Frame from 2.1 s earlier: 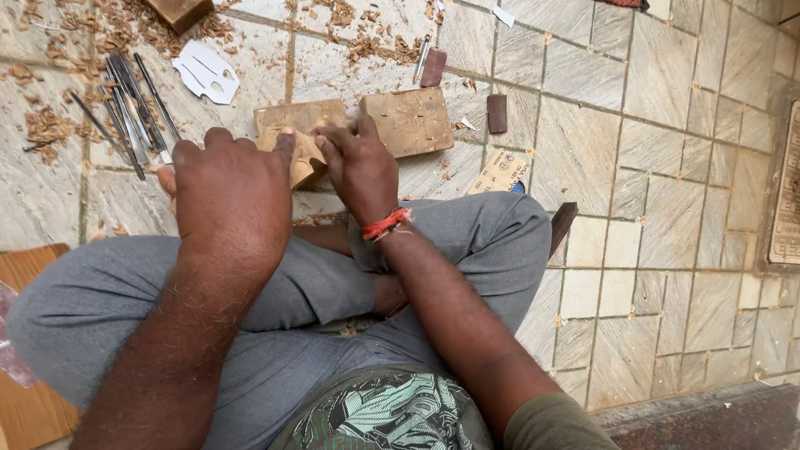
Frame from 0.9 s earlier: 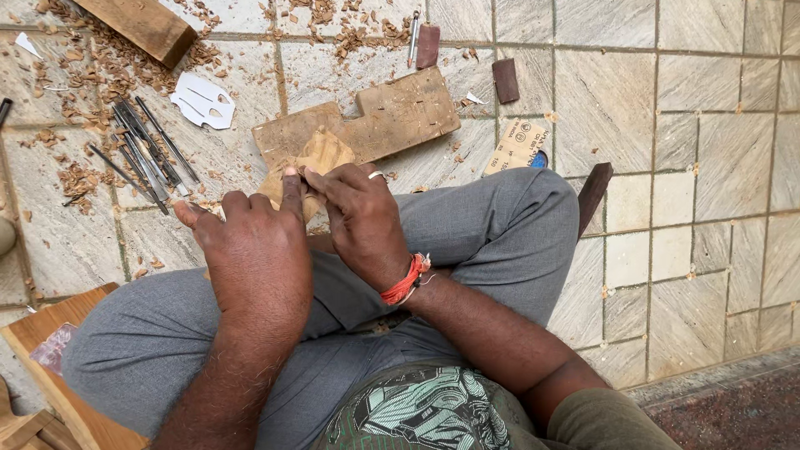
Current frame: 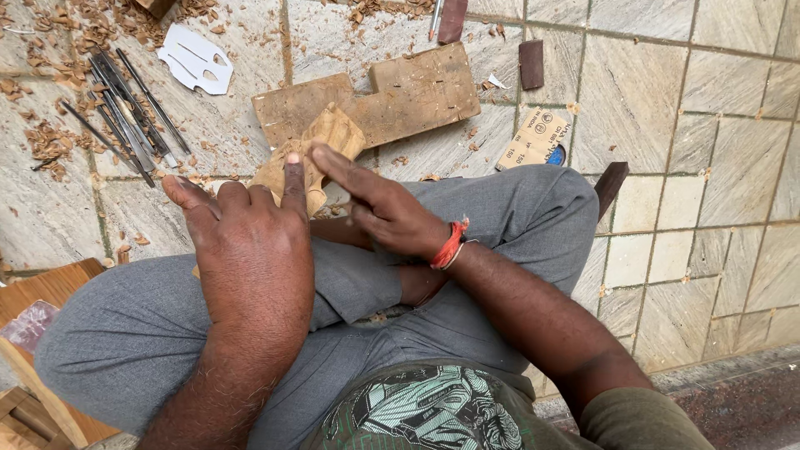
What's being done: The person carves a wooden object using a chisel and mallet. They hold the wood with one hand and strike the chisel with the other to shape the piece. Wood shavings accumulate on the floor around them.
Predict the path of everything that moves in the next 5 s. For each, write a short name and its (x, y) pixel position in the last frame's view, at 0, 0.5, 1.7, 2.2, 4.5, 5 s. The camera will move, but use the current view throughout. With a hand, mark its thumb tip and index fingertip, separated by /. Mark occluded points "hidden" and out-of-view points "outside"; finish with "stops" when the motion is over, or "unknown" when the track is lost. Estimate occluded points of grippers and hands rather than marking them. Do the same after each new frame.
folded maroon sandpaper: (316, 153) (334, 117) (324, 129) (322, 149) (288, 91) (290, 88)
right hand: (348, 209)/(315, 150) (361, 169)/(338, 94) (366, 171)/(311, 133) (363, 189)/(316, 137) (280, 86)/(303, 88) (283, 98)/(309, 93)

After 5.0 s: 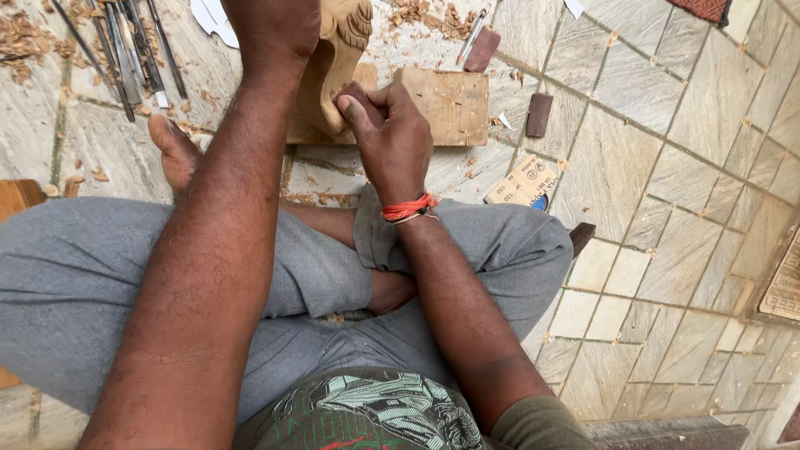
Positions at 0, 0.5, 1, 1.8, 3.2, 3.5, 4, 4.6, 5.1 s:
carved wooden paw-shaped leg: hidden (330, 42) (299, 70) (318, 121) (315, 122) (319, 123) (299, 116) (309, 116) (308, 120)
folded maroon sandpaper: (349, 94) (353, 101) (388, 113) (396, 117) (366, 95) (362, 105) (377, 133) (375, 120) (371, 93)
right hand: (341, 101)/(364, 102) (345, 106)/(370, 109) (393, 115)/(394, 101) (412, 131)/(407, 110) (367, 140)/(371, 111) (370, 147)/(369, 116) (388, 149)/(388, 119) (378, 160)/(378, 128) (374, 121)/(378, 94)

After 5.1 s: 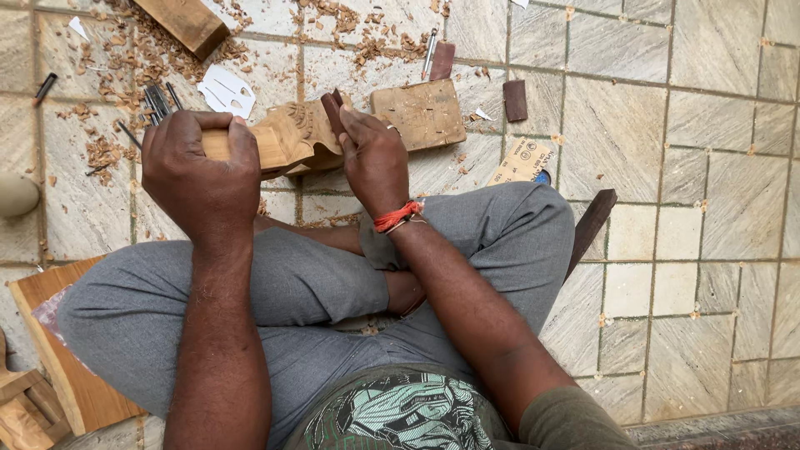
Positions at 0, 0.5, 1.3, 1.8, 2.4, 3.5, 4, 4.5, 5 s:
folded maroon sandpaper: (334, 112) (353, 119) (330, 119) (336, 137) (332, 142) (327, 101) (351, 115) (333, 135) (333, 126)
left hand: (231, 129)/(226, 130) (228, 129)/(222, 133) (227, 129)/(227, 131) (226, 130)/(224, 134) (224, 129)/(221, 135) (225, 130)/(222, 134) (220, 131)/(216, 137) (217, 137)/(213, 138) (218, 137)/(214, 137)
right hand: (343, 134)/(340, 111) (360, 138)/(360, 112) (335, 140)/(337, 113) (350, 176)/(341, 154) (336, 162)/(338, 133) (342, 136)/(334, 107) (360, 136)/(356, 110) (341, 173)/(338, 149) (340, 148)/(340, 124)

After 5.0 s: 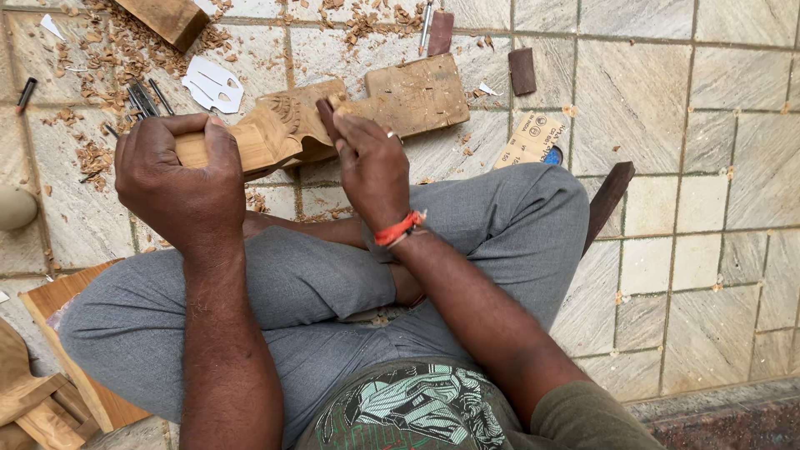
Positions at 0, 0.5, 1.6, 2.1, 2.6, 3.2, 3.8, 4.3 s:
carved wooden paw-shaped leg: (260, 135) (266, 134) (259, 134) (257, 133) (268, 135) (275, 135) stops
folded maroon sandpaper: (328, 117) (330, 102) (339, 106) (362, 99) (358, 111) (354, 97) (360, 98) (368, 86)
left hand: (208, 140)/(204, 141) (204, 138)/(199, 139) (198, 139)/(192, 142) (181, 137)/(172, 135) (199, 144)/(194, 151) (222, 142)/(215, 146) (230, 140)/(221, 143) (233, 143)/(228, 151)
right hand: (337, 140)/(334, 116) (338, 126)/(336, 94) (349, 128)/(348, 102) (369, 111)/(373, 84) (357, 117)/(365, 120) (351, 103)/(370, 98) (354, 99)/(377, 95) (366, 91)/(391, 86)

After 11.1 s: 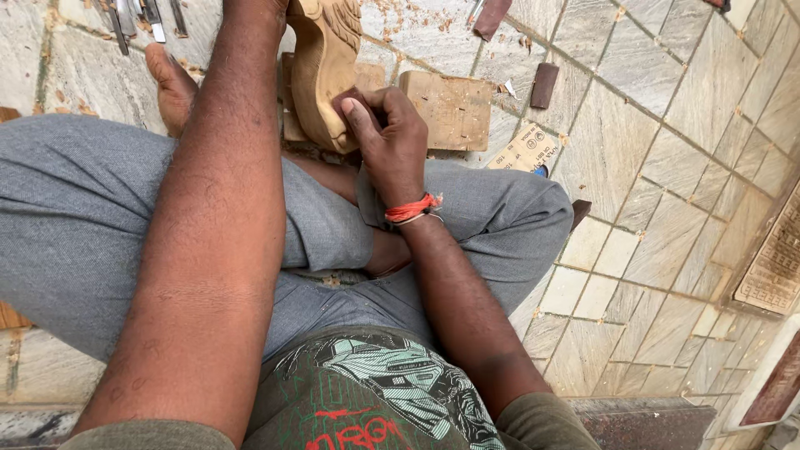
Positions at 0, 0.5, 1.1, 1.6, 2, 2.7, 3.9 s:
carved wooden paw-shaped leg: hidden hidden (313, 58) (322, 79) (331, 84) (361, 81) (359, 90)
folded maroon sandpaper: (349, 101) (372, 84) (461, 102) (456, 101) (466, 85) (457, 91) (457, 84)
right hand: (349, 104)/(360, 107) (370, 92)/(379, 91) (475, 85)/(470, 82) (469, 87)/(465, 82) (476, 68)/(476, 62) (464, 86)/(466, 80) (463, 72)/(465, 70)

